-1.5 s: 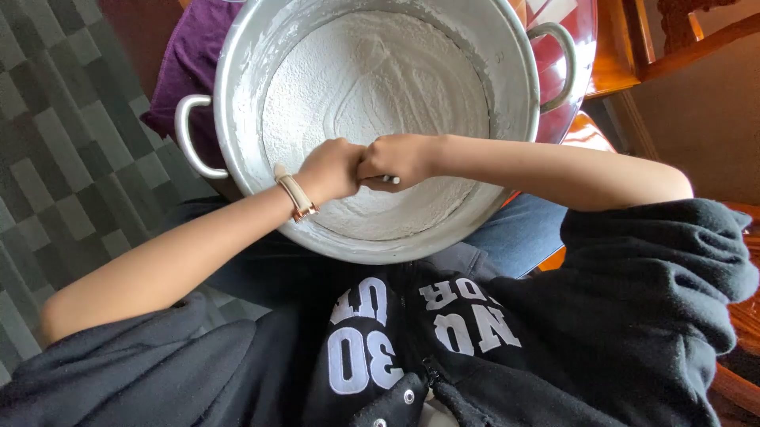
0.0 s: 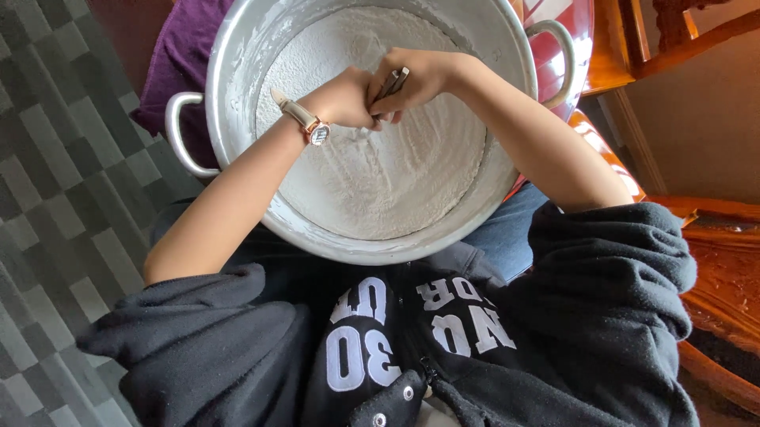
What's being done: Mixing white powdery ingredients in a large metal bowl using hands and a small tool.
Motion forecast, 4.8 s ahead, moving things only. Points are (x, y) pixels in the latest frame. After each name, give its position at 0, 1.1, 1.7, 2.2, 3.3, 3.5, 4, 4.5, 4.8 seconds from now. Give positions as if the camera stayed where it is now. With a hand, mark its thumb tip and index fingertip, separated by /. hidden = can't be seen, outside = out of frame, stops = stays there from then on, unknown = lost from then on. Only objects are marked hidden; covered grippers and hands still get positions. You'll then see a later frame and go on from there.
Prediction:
pair of metal chopsticks: (389, 90) (378, 94) (370, 132) (379, 139) (410, 68) (407, 62) (404, 57) (382, 79) (367, 109)
left hand: (376, 122)/(390, 124) (344, 77)/(346, 88) (340, 145)/(340, 146) (379, 184)/(369, 173) (399, 109)/(407, 104) (389, 96)/(408, 91) (376, 59)/(377, 66) (356, 65)/(354, 75) (337, 106)/(338, 117)
right hand: (376, 111)/(374, 122) (360, 94)/(363, 102) (352, 151)/(348, 156) (370, 163)/(361, 168) (397, 94)/(393, 99) (395, 84)/(387, 90) (391, 67)/(382, 72) (361, 82)/(363, 90) (344, 119)/(341, 125)

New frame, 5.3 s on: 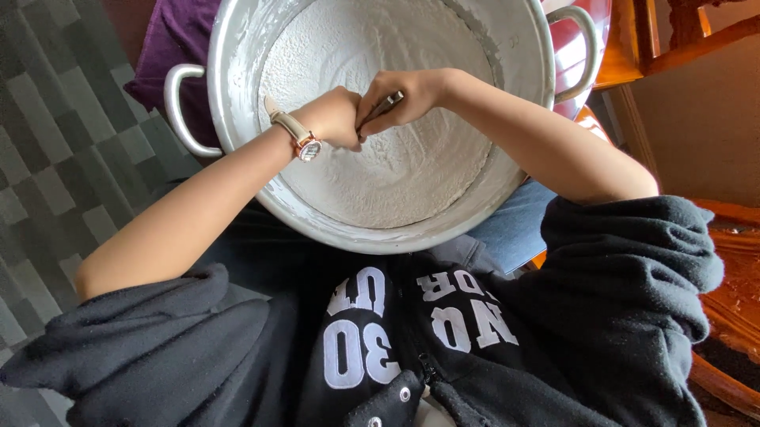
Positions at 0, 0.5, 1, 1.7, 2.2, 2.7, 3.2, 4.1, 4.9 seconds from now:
pair of metal chopsticks: (380, 109) (404, 111) (391, 95) (389, 61) (390, 48) (398, 53) (405, 58) (412, 96) (418, 67)
left hand: (359, 150)/(360, 136) (407, 167)/(416, 147) (383, 142)/(385, 137) (347, 64)/(360, 73) (355, 40)/(360, 53) (365, 56)/(361, 69) (375, 79)/(369, 84) (409, 148)/(421, 131) (406, 112)/(415, 108)
right hand: (368, 134)/(358, 137) (395, 141)/(395, 150) (379, 120)/(377, 127) (365, 74)/(357, 77) (368, 49)/(363, 48) (380, 62)/(371, 69) (385, 79)/(378, 81) (403, 122)/(399, 127) (404, 98)/(398, 99)

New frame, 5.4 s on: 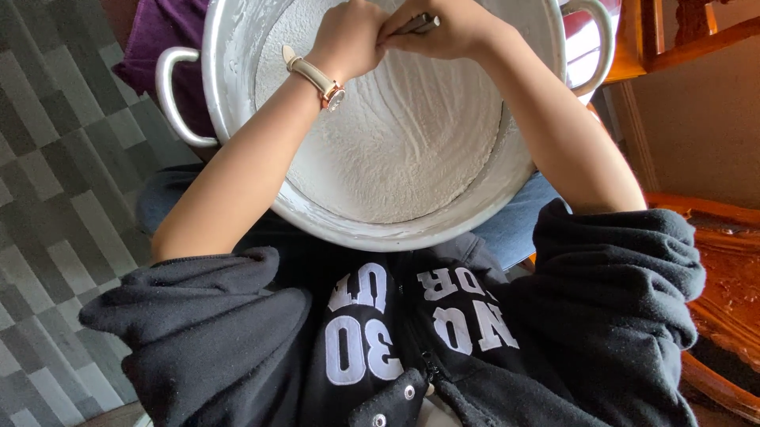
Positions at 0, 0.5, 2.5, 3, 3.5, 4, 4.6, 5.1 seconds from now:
pair of metal chopsticks: (412, 25) (418, 14) (453, 28) (471, 23) (487, 20) (497, 105) (384, 124) (366, 19)
left hand: (381, 40)/(377, 43) (383, 37)/(389, 8) (456, 66)/(456, 56) unknown
right hand: (388, 44)/(380, 45) (396, 21)/(386, 18) unknown

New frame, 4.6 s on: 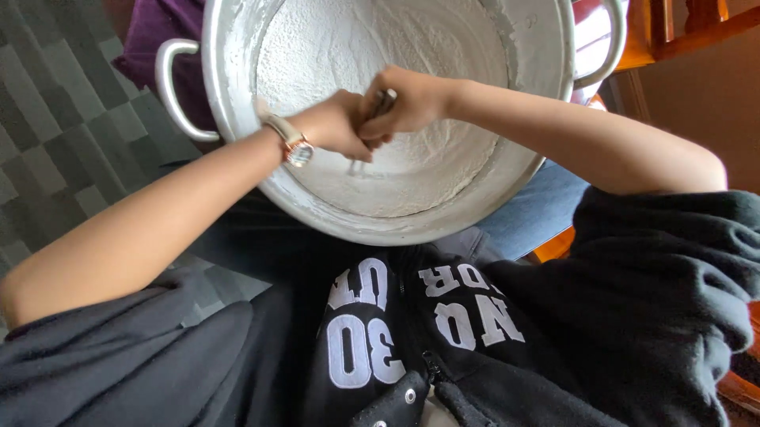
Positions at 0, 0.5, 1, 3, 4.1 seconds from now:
pair of metal chopsticks: (379, 114) (361, 4) (448, 5) (451, 14) (377, 75)
left hand: (371, 159)/(382, 144) (327, 48)/(328, 36) (420, 9)/(424, 13) unknown
right hand: (362, 138)/(369, 146) (335, 26)/(333, 25) (436, 7)/(424, 6) (444, 9)/(448, 14) (361, 93)/(361, 95)

